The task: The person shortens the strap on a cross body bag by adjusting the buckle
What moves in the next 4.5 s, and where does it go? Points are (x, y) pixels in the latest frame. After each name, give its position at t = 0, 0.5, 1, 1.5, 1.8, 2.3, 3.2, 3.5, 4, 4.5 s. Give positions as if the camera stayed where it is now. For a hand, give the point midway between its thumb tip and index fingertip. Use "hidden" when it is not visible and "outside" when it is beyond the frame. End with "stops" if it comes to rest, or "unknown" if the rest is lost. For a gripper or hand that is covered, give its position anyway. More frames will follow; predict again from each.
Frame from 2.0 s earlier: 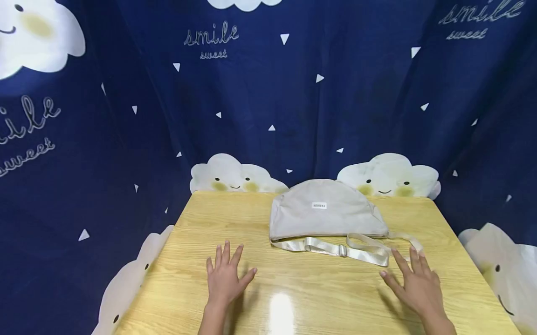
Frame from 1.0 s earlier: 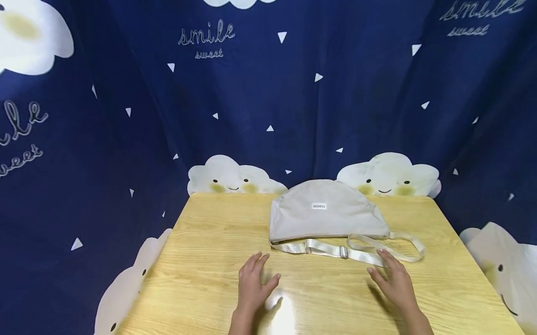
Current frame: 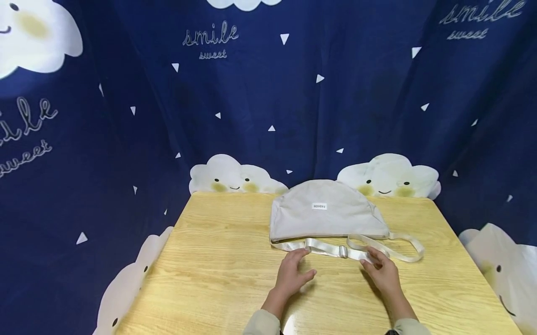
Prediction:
cream crossbody bag strap with buckle: (343, 251) (343, 251) (343, 251) (347, 253) (347, 257) (342, 258) (341, 262) (341, 263) (339, 266) (333, 269)
left hand: (314, 261) (326, 259) (336, 255) (347, 256) (347, 256) (344, 256) (343, 262) (343, 262) (343, 267) (337, 270)
right hand: (366, 253) (367, 249) (366, 250) (366, 253) (363, 256) (361, 256) (357, 264) (357, 263) (355, 263) (352, 270)

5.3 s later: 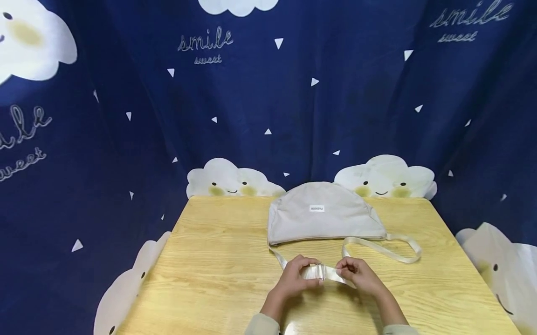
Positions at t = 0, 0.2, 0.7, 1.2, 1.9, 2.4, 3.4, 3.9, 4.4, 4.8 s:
cream crossbody bag strap with buckle: (321, 272) (320, 275) (316, 274) (313, 272) (310, 271) (311, 273) (304, 265) (307, 272) stops
left hand: (323, 273) (322, 276) (319, 275) (317, 271) (313, 272) (314, 274) (306, 265) (310, 272) (312, 274) (309, 269)
right hand: (339, 271) (337, 272) (336, 273) (331, 270) (332, 272) (325, 272) (324, 273) (320, 270) (325, 271) (320, 275)

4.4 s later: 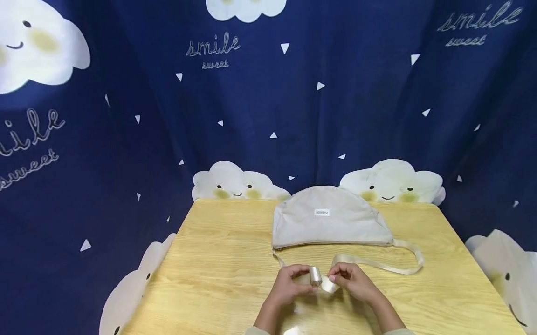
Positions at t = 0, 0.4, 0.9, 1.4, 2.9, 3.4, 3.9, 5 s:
cream crossbody bag strap with buckle: (315, 276) (314, 273) (315, 272) (307, 268) (305, 268) (304, 269) (307, 270) (309, 269)
left hand: (318, 278) (314, 273) (317, 273) (307, 269) (308, 270) (307, 271) (310, 274) (312, 273)
right hand: (331, 277) (326, 280) (322, 271) (330, 279) (325, 272) (323, 272) (324, 273) (320, 269)

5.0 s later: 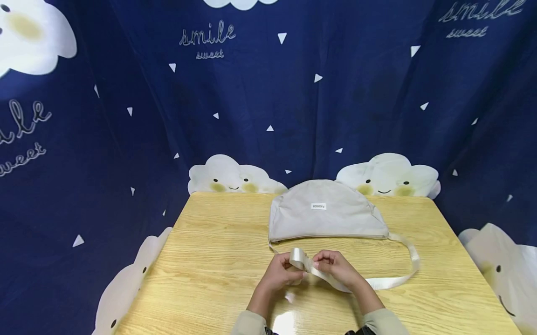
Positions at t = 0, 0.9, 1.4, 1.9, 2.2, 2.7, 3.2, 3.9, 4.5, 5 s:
cream crossbody bag strap with buckle: (305, 263) (303, 263) (305, 265) (305, 266) (305, 265) (306, 265) (308, 264) (309, 268) (310, 268) (314, 271)
left hand: (308, 268) (305, 266) (307, 267) (306, 267) (305, 267) (309, 269) (311, 270) (310, 271) (308, 271) (295, 269)
right hand: (316, 263) (321, 269) (314, 264) (319, 267) (325, 275) (321, 268) (317, 265) (316, 271) (312, 273) (317, 272)

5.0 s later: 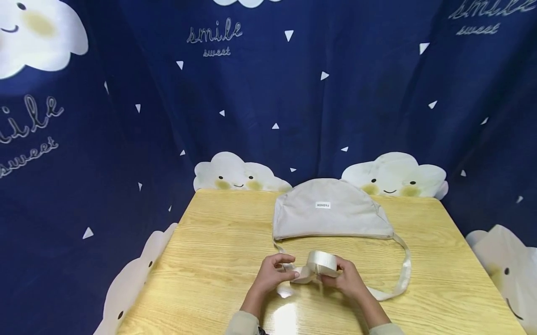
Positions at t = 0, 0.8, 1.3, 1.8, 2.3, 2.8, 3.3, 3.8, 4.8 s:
left hand: (299, 266) (301, 271) (290, 266) (285, 265) (303, 266) (306, 270) (298, 267) (286, 266) (301, 266)

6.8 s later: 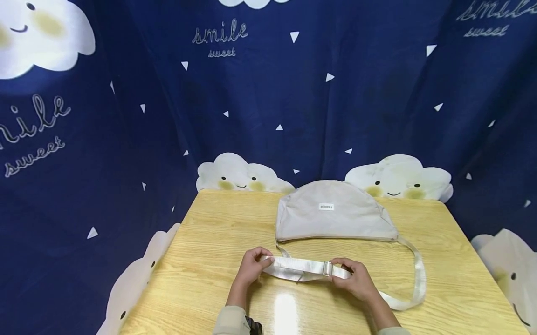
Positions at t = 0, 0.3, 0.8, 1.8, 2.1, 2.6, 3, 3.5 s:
left hand: (275, 258) (279, 261) (310, 268) (330, 273) (330, 271) (329, 275) (328, 275) (323, 274)
right hand: (332, 270) (332, 271) (334, 268) (334, 269) (334, 270) (334, 275) (333, 275) (344, 272)

